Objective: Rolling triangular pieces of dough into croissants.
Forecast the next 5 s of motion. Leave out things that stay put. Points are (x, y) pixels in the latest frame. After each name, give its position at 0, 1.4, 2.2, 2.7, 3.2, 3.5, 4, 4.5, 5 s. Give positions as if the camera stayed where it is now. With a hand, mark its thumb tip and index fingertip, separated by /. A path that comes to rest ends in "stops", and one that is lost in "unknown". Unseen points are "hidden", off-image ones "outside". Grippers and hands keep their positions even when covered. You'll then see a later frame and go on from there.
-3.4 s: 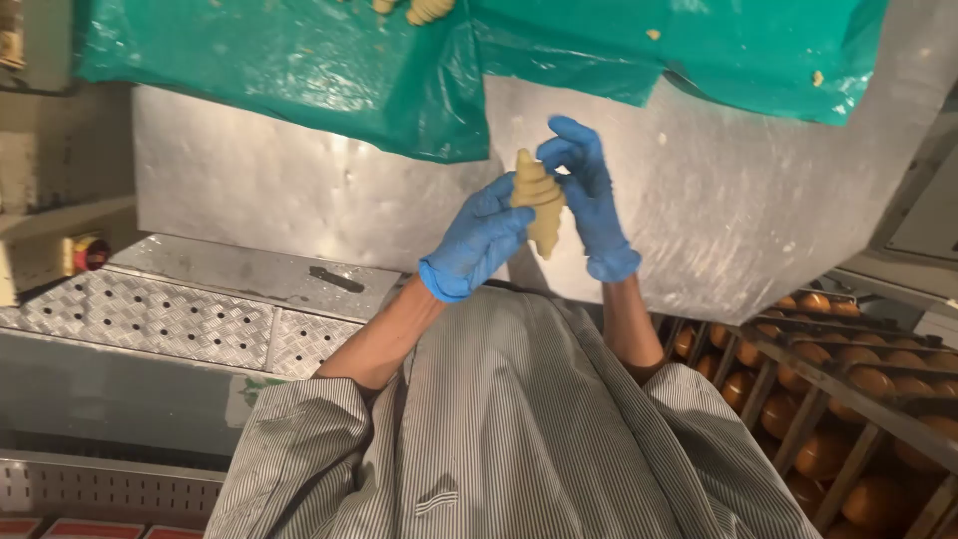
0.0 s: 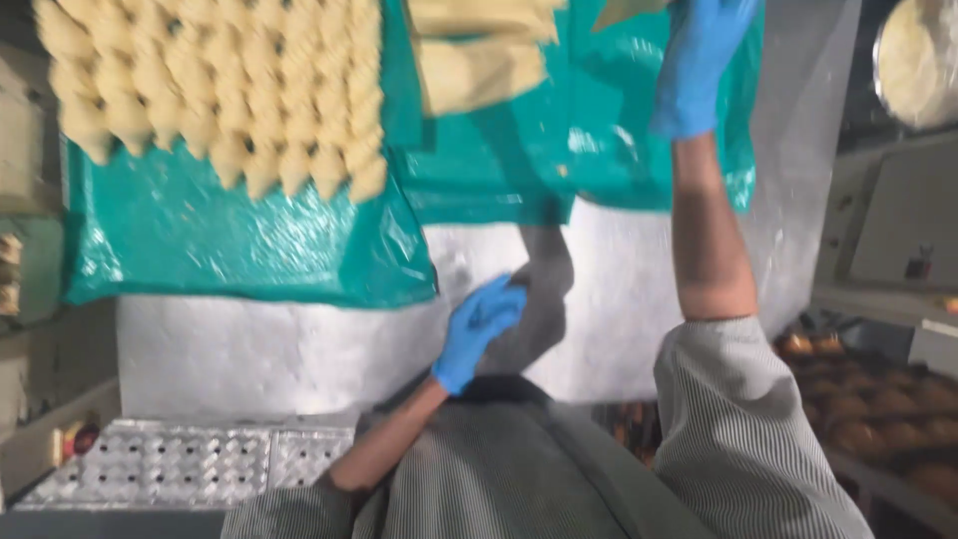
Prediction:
triangular piece of croissant dough: (629, 10) (534, 345) (542, 311) (539, 311) (537, 330) (533, 330) (533, 334) (543, 327) (538, 336)
left hand: (503, 319)/(506, 284) (538, 418)/(544, 376) (529, 406)/(542, 376) (533, 403)/(548, 377) (523, 423)/(526, 382) (513, 437)/(516, 396) (532, 428)/(530, 381) (522, 382)/(528, 359) (525, 420)/(528, 396)
right hand: (705, 29)/(715, 16) (540, 306)/(532, 304) (569, 181)/(562, 184) unknown

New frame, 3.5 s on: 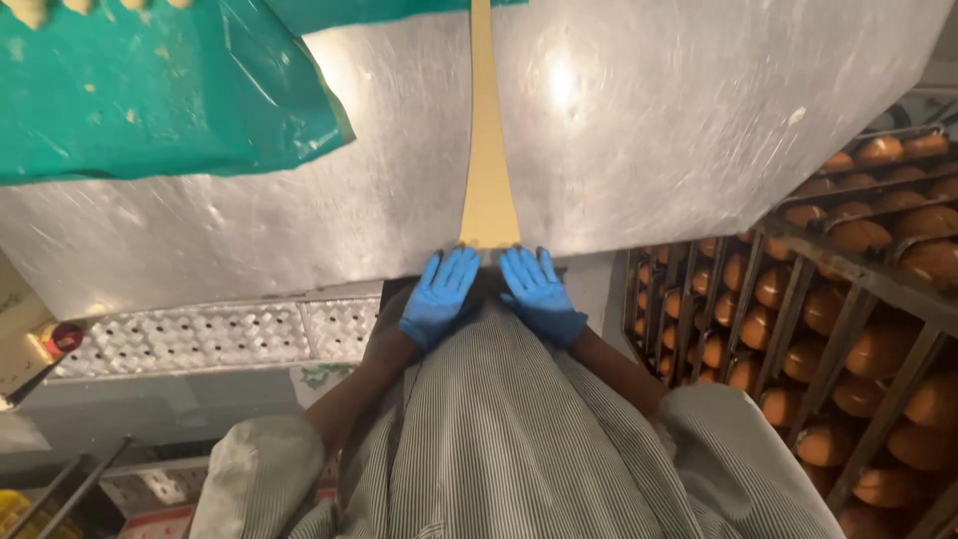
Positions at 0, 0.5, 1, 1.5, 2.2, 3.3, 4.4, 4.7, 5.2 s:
left hand: (474, 300)/(471, 256) (494, 289)/(485, 236) (472, 238)/(474, 210) (479, 282)/(478, 255) (493, 288)/(486, 250) (493, 281)/(486, 233) (501, 268)/(487, 214) (481, 237)/(486, 214) (481, 228)/(485, 209)
right hand: (503, 295)/(506, 253) (487, 280)/(497, 235) (508, 235)/(509, 206) (515, 273)/(515, 247) (494, 285)/(500, 248) (491, 274)/(498, 231) (495, 243)/(492, 213) (496, 233)/(488, 212) (495, 232)/(493, 213)

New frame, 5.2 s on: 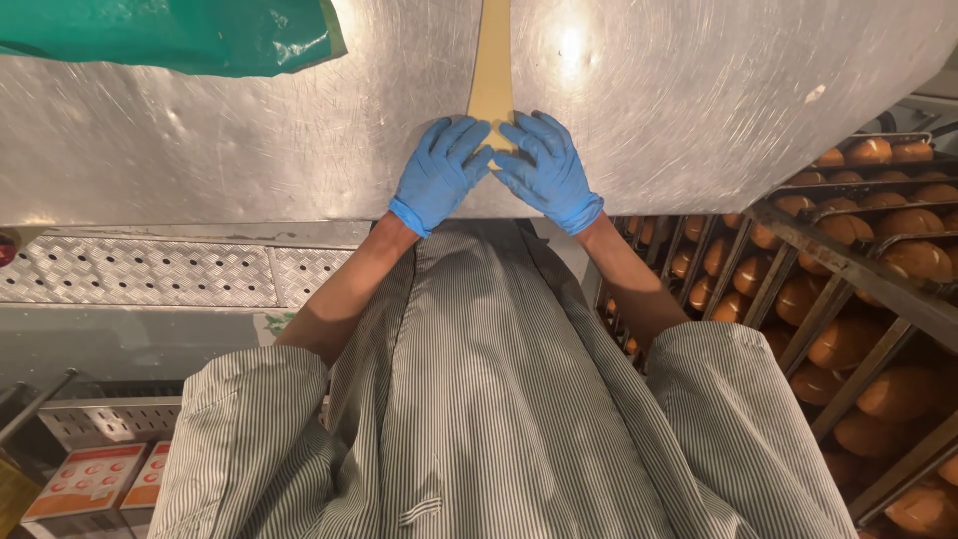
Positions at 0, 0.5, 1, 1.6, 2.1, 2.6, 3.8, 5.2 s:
triangular piece of croissant dough: (491, 108) (493, 107) (497, 92) (497, 53) (541, 72) (581, 141) (606, 161) (606, 146)
left hand: (480, 168)/(487, 147) (483, 158)/(489, 133) (487, 141)/(493, 104) (492, 115)/(514, 71) (517, 91)/(527, 35) (561, 170)/(578, 104) (581, 182)/(612, 123) (585, 176)/(614, 106)
right hand: (496, 173)/(497, 150) (498, 163)/(500, 135) (501, 140)/(502, 111) (504, 118)/(509, 77) (556, 108)/(567, 52) (602, 165)/(625, 152) (635, 174)/(660, 162) (641, 170)/(665, 154)

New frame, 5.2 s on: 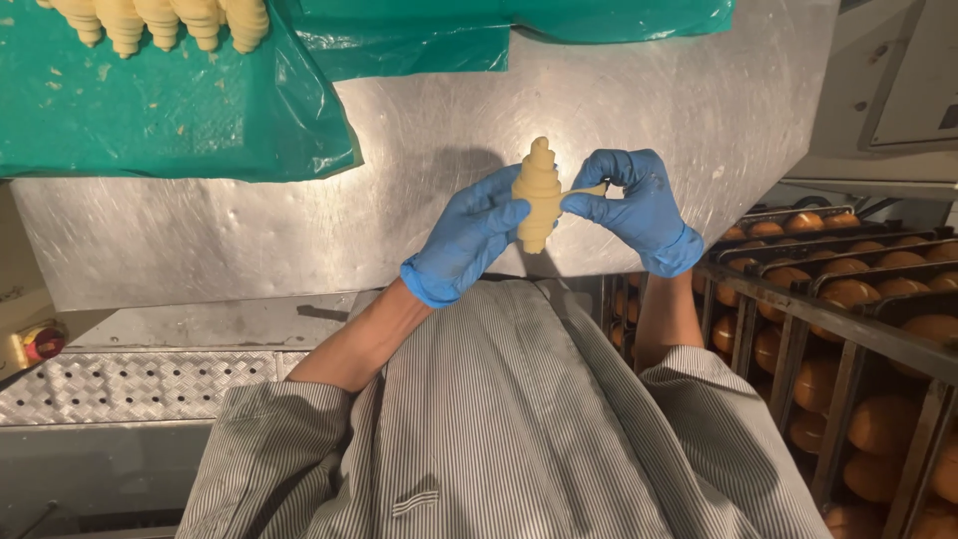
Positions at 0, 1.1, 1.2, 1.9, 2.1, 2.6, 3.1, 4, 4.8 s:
triangular piece of croissant dough: (537, 195) (532, 189) (528, 191) (135, 96) outside outside (35, 6) stops
left hand: (522, 209)/(540, 171) (531, 211)/(537, 160) (523, 212)/(530, 162) (150, 112)/(126, 85) (29, 19)/outside (54, 16)/outside (33, 64)/(1, 44) (192, 129)/(186, 114) (433, 120)/(413, 87)
right hand: (564, 209)/(580, 199) (560, 199)/(570, 190) (558, 193)/(565, 188) (343, 150)/(361, 86) (372, 136)/(395, 83) (388, 40)/(404, 8) outside outside outside

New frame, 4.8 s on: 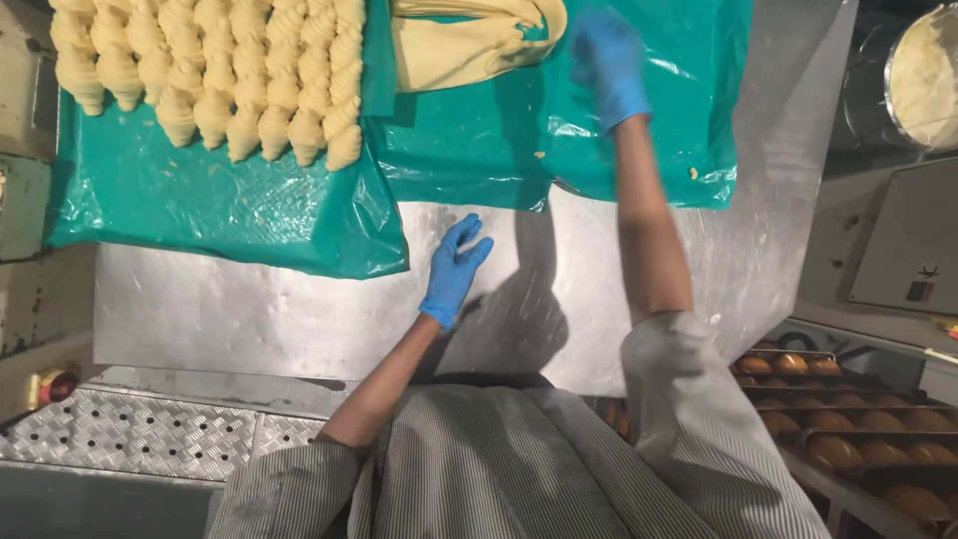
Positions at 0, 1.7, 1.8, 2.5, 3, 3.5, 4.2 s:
triangular piece of croissant dough: hidden hidden (603, 131) (477, 277) (473, 302) (462, 306) (468, 296)
left hand: (483, 250)/(470, 220) (497, 295)/(503, 275) (502, 299)/(515, 279) (464, 306)/(473, 299) (445, 338)/(461, 327) (473, 396)/(469, 351) (459, 373)/(472, 338)

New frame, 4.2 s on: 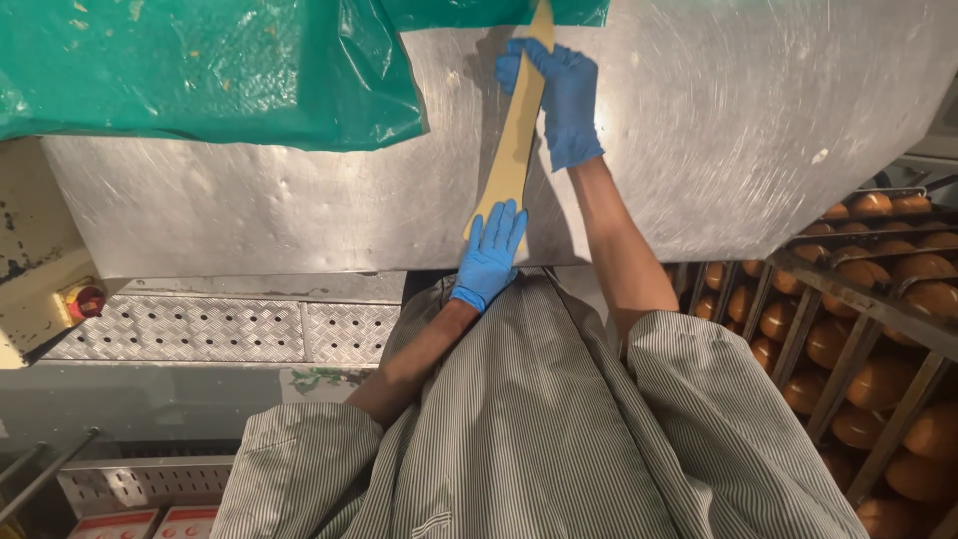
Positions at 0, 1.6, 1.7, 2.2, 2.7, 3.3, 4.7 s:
left hand: (506, 251)/(519, 210) (487, 266)/(480, 204) (480, 276)/(474, 212) (496, 281)/(503, 226) (504, 280)/(511, 217) (504, 277)/(512, 216) (499, 216)/(515, 202)
right hand: (531, 45)/(517, 46) (598, 37)/(621, 7) (563, 137)/(589, 99) (504, 264)/(521, 222) (506, 264)/(523, 215) (505, 262)/(520, 216) (520, 220)/(528, 203)

